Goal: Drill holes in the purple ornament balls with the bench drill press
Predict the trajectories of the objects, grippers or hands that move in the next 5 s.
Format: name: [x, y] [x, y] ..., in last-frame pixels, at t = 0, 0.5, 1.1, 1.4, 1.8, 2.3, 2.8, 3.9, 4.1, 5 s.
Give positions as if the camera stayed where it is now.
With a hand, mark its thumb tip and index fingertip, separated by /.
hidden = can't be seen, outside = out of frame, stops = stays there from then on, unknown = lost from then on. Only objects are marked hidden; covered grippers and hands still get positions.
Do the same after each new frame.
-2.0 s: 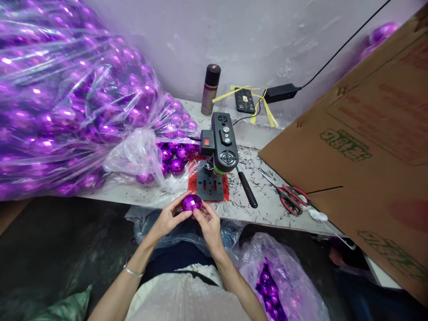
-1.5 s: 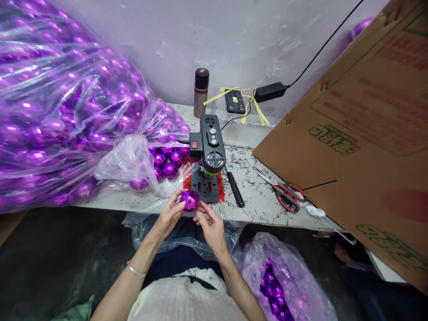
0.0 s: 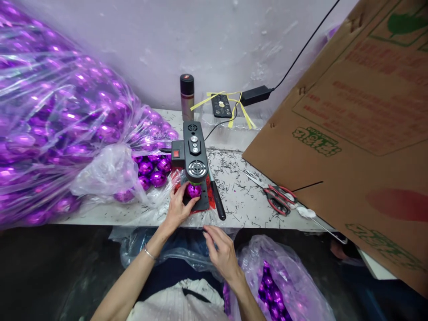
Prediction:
purple ornament ball: [193, 190] [195, 190] [196, 191] [197, 191] [198, 190] [197, 190] [197, 190] [186, 249] hidden hidden
black drill press lever: [218, 201] [218, 204] [214, 210] [214, 211] [214, 211] [217, 210] [214, 211] [218, 208] [218, 209] [220, 205]
left hand: [198, 197]/[190, 184] [199, 197]/[192, 182] [199, 198]/[194, 183] [200, 198]/[194, 183] [200, 198]/[195, 182] [200, 197]/[194, 182] [199, 198]/[193, 182] [188, 261]/[187, 237] [164, 192]/[161, 183] [185, 195]/[181, 182]
right hand: [208, 235]/[200, 227] [207, 205]/[211, 190] [210, 203]/[204, 206] [211, 203]/[205, 206] [212, 201]/[204, 207] [213, 197]/[206, 206] [212, 201]/[204, 207] [213, 193]/[205, 205] [212, 194]/[205, 205] [211, 189]/[204, 202]

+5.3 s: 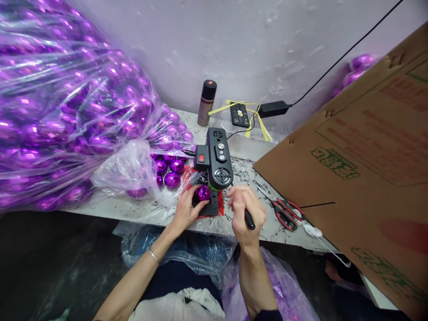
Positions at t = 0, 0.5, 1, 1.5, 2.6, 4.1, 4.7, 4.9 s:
purple ornament ball: [203, 193] [207, 194] [205, 190] [197, 187] [206, 194] [193, 216] hidden hidden
purple ornament ball: [173, 180] [173, 180] [173, 180] [173, 180] [173, 180] hidden [193, 190] [201, 194]
black drill press lever: [245, 213] [245, 215] [245, 216] [244, 216] [232, 219] [239, 218] stops
left hand: [206, 200]/[200, 186] [209, 202]/[205, 186] [207, 198]/[202, 182] [198, 193]/[195, 181] [209, 203]/[205, 186] [180, 182]/[175, 172] [200, 195]/[194, 178] [207, 201]/[201, 183]
right hand: [236, 194]/[226, 205] [236, 197]/[227, 208] [236, 197]/[227, 210] [236, 197]/[226, 209] [229, 208]/[219, 211] [234, 201]/[224, 213] stops

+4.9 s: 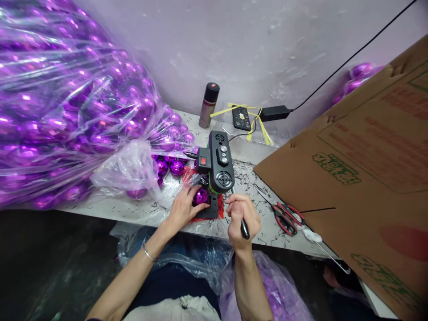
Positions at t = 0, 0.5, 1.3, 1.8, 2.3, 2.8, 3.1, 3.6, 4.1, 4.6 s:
purple ornament ball: [201, 196] [206, 198] [207, 197] [207, 196] [207, 197] [205, 203] [193, 210] [193, 210] hidden hidden
purple ornament ball: [177, 169] [177, 169] [177, 169] [177, 169] [177, 169] [177, 169] [177, 169] [189, 182] [204, 194] [207, 195]
black drill press lever: [242, 222] [243, 223] [233, 223] [233, 224] [231, 223] [248, 221] [241, 222] stops
left hand: [207, 203]/[201, 185] [210, 204]/[208, 186] [211, 205]/[207, 189] [212, 205]/[207, 189] [212, 205]/[207, 189] [210, 223]/[206, 196] [181, 172]/[178, 162] [193, 186]/[190, 173] [207, 202]/[204, 186] [212, 204]/[208, 187]
right hand: [236, 204]/[226, 215] [234, 205]/[225, 213] [231, 213]/[219, 214] [231, 212]/[220, 215] [229, 214]/[218, 215] [240, 202]/[229, 214] [236, 205]/[226, 216] stops

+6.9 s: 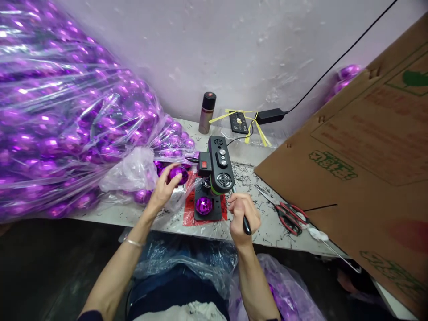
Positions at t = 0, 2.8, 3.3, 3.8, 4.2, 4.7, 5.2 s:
purple ornament ball: [178, 175] hidden [161, 236] [159, 245] [179, 229] [198, 205] [210, 200]

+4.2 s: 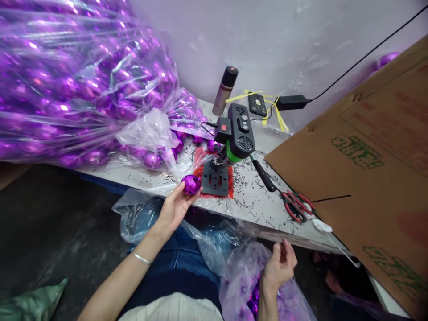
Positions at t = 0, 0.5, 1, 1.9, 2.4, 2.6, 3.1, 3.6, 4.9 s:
purple ornament ball: [191, 185] [211, 170] [222, 169] [220, 170] [221, 169] [221, 170] [217, 180] [200, 215] hidden
black drill press lever: [263, 176] [263, 176] [262, 180] [268, 147] [258, 167] [256, 173] [275, 162] [261, 176] [271, 173]
left hand: [186, 182]/[190, 181] [214, 180]/[206, 169] [218, 183]/[217, 167] [221, 185]/[216, 170] [221, 185]/[216, 170] [221, 185]/[216, 169] [218, 201]/[216, 177] unknown
right hand: [277, 242]/[282, 238] [257, 215]/[253, 209] [253, 210]/[249, 204] [247, 186]/[235, 191] [245, 190]/[233, 193] [243, 190]/[232, 192] [260, 170]/[248, 183] [251, 179]/[241, 189] [260, 164]/[249, 177]

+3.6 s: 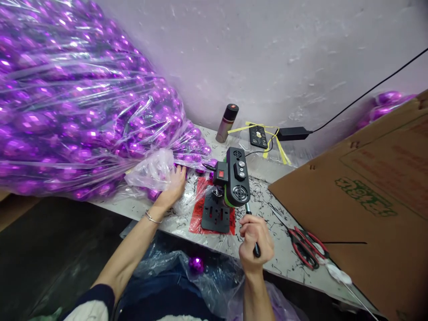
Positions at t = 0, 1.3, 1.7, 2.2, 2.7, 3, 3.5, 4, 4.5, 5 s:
purple ornament ball: hidden [206, 204] [217, 258] hidden hidden hidden hidden hidden hidden hidden
purple ornament ball: hidden [182, 185] [182, 185] [186, 190] [189, 194] [216, 248] [214, 224] [212, 204] stops
black drill press lever: [254, 239] [265, 235] [260, 230] stops
right hand: [249, 226]/[239, 237] [256, 216]/[246, 229] [225, 265]/[246, 228] unknown

